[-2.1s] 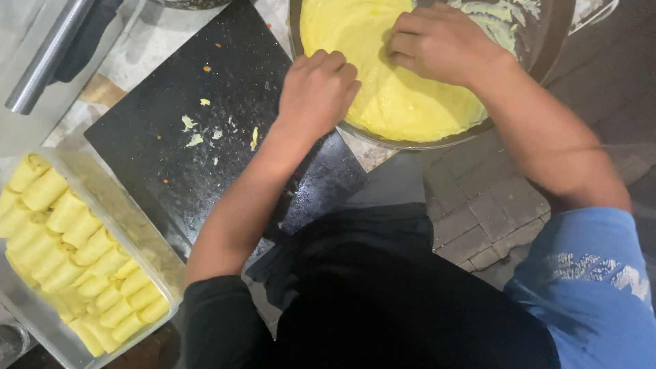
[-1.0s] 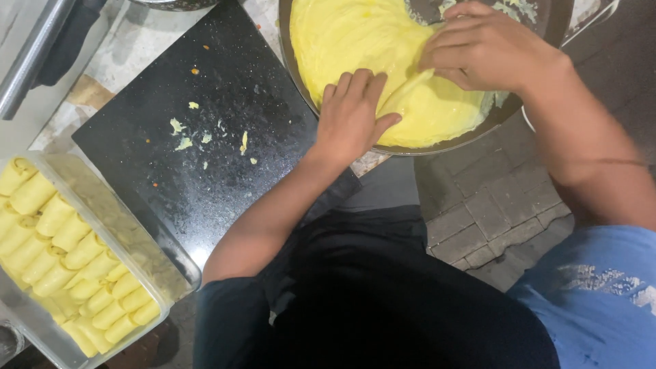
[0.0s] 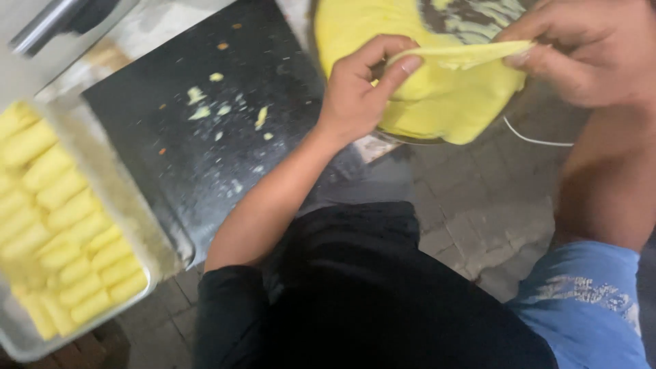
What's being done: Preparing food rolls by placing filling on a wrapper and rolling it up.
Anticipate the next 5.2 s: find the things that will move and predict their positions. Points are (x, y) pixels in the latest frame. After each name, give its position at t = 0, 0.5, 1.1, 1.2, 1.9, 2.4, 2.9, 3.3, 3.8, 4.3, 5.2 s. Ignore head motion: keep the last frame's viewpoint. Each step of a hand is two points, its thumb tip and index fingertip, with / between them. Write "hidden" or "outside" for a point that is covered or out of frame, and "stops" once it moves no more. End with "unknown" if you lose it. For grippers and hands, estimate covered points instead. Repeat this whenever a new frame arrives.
thin yellow crepe wrapper: (451, 87) (240, 177) (237, 143) (235, 144) (241, 134) stops
long steel-handled ladle: (46, 26) (46, 26) (46, 26) (46, 26) (46, 26) (46, 26) (46, 26) (46, 26) (46, 26) (46, 26) outside
left hand: (412, 63)/(415, 55) (192, 142)/(192, 141) (203, 84)/(189, 70) (201, 97)/(190, 90) (214, 126)/(180, 89) (229, 204)/(197, 186) (218, 200)/(192, 188) (219, 200)/(191, 188) (219, 200)/(192, 188) (217, 199)/(188, 188) (55, 15)/(1, 2)
right hand: (505, 53)/(488, 57) (263, 149)/(254, 139) (271, 108)/(267, 95) (267, 120)/(259, 108) unknown

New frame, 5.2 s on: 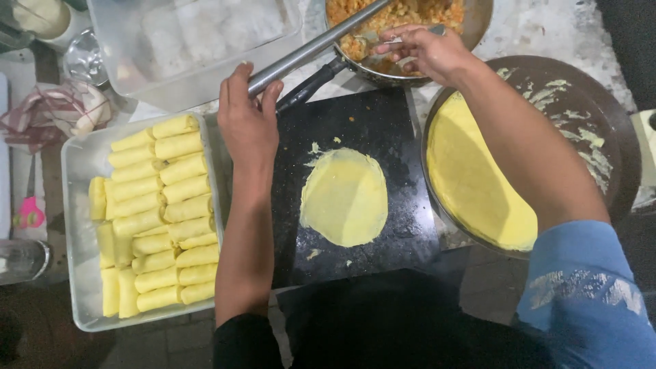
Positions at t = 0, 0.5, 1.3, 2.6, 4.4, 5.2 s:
metal spoon: (395, 40) (416, 62) (398, 195) hidden hidden (402, 194)
long steel-handled ladle: (318, 45) (295, 34) hidden hidden hidden hidden
portion of orange vegetable filling: (355, 47) (362, 62) (350, 208) (342, 211) (334, 209) (339, 209)
left hand: (276, 84)/(252, 69) (245, 55)/(218, 39) (330, 215)/(352, 191) (343, 229)/(344, 206) (315, 216)/(316, 215) (335, 218)/(343, 212)
right hand: (405, 38)/(383, 38) (430, 61)/(407, 56) (415, 194)/(399, 191) unknown

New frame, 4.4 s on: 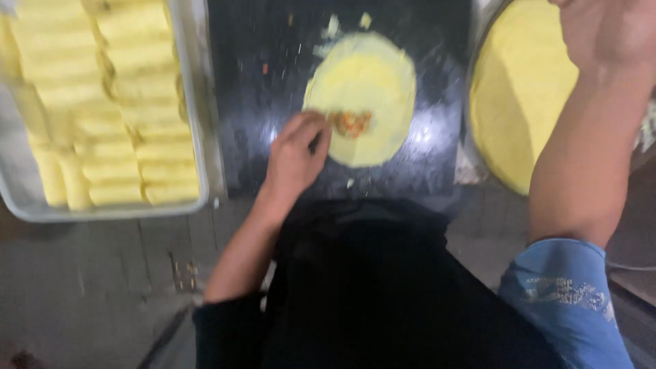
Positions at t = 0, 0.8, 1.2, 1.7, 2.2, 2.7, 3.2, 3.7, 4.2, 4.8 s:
portion of orange vegetable filling: (351, 124) (358, 125) (356, 126) (358, 125) (356, 134) (363, 131) (356, 130) stops
left hand: (325, 128)/(326, 127) (352, 136)/(363, 130) (364, 137)/(355, 139) (360, 142)/(354, 120) (357, 149)/(354, 130) (352, 143)/(351, 134) (336, 146)/(336, 126) (337, 138)/(352, 129) (348, 162)/(345, 161) (351, 147)/(347, 145)
right hand: outside (467, 120)/(456, 119) unknown

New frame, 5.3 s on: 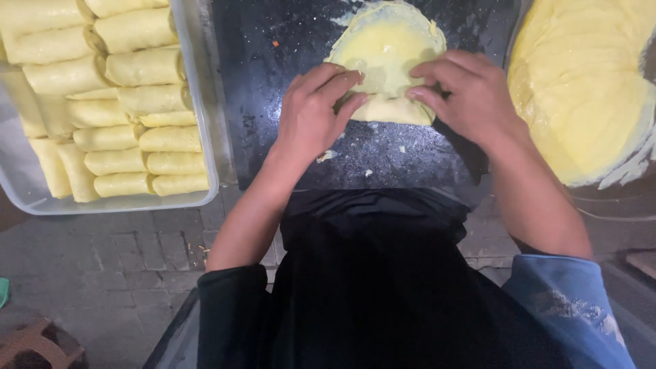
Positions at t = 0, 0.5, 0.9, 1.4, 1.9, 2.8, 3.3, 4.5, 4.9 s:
thin yellow crepe wrapper: (387, 70) (382, 64) (384, 67) (376, 68) (379, 67) (381, 51) (381, 58) (390, 40) (386, 26)
left hand: (364, 96)/(360, 78) (377, 119)/(372, 102) (341, 121)/(334, 104) (357, 121)/(356, 115) (367, 142)/(367, 133) (370, 78)/(365, 47) (378, 114)/(376, 90) (385, 60)/(378, 36) (378, 22)/outside
right hand: (406, 94)/(412, 76) (378, 119)/(374, 101) (421, 121)/(429, 102) (396, 125)/(393, 118) (388, 127)/(380, 110) (397, 72)/(414, 31) (388, 114)/(393, 92) (408, 25)/(404, 12) (403, 29)/(400, 8)

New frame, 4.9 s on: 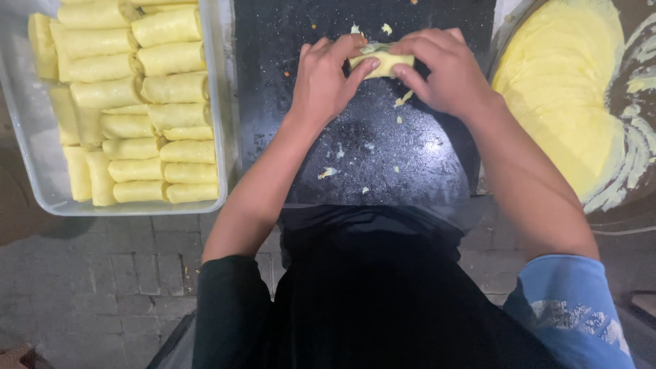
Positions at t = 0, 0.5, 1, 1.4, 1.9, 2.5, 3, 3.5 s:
thin yellow crepe wrapper: (381, 66) (381, 50) (390, 66) (375, 98) (137, 164) (118, 116) hidden hidden
left hand: (374, 62)/(364, 44) (368, 18)/(360, 7) (378, 69)/(377, 71) (368, 104)/(374, 74) (131, 176)/(107, 147) (106, 129)/(90, 96) (122, 109)/(124, 109) (183, 134)/(151, 88)
right hand: (396, 68)/(393, 51) (399, 39)/(401, 25) (393, 78)/(387, 50) (378, 118)/(364, 62) (171, 189)/(131, 135) (155, 133)/(148, 118) (273, 112)/(268, 98) outside

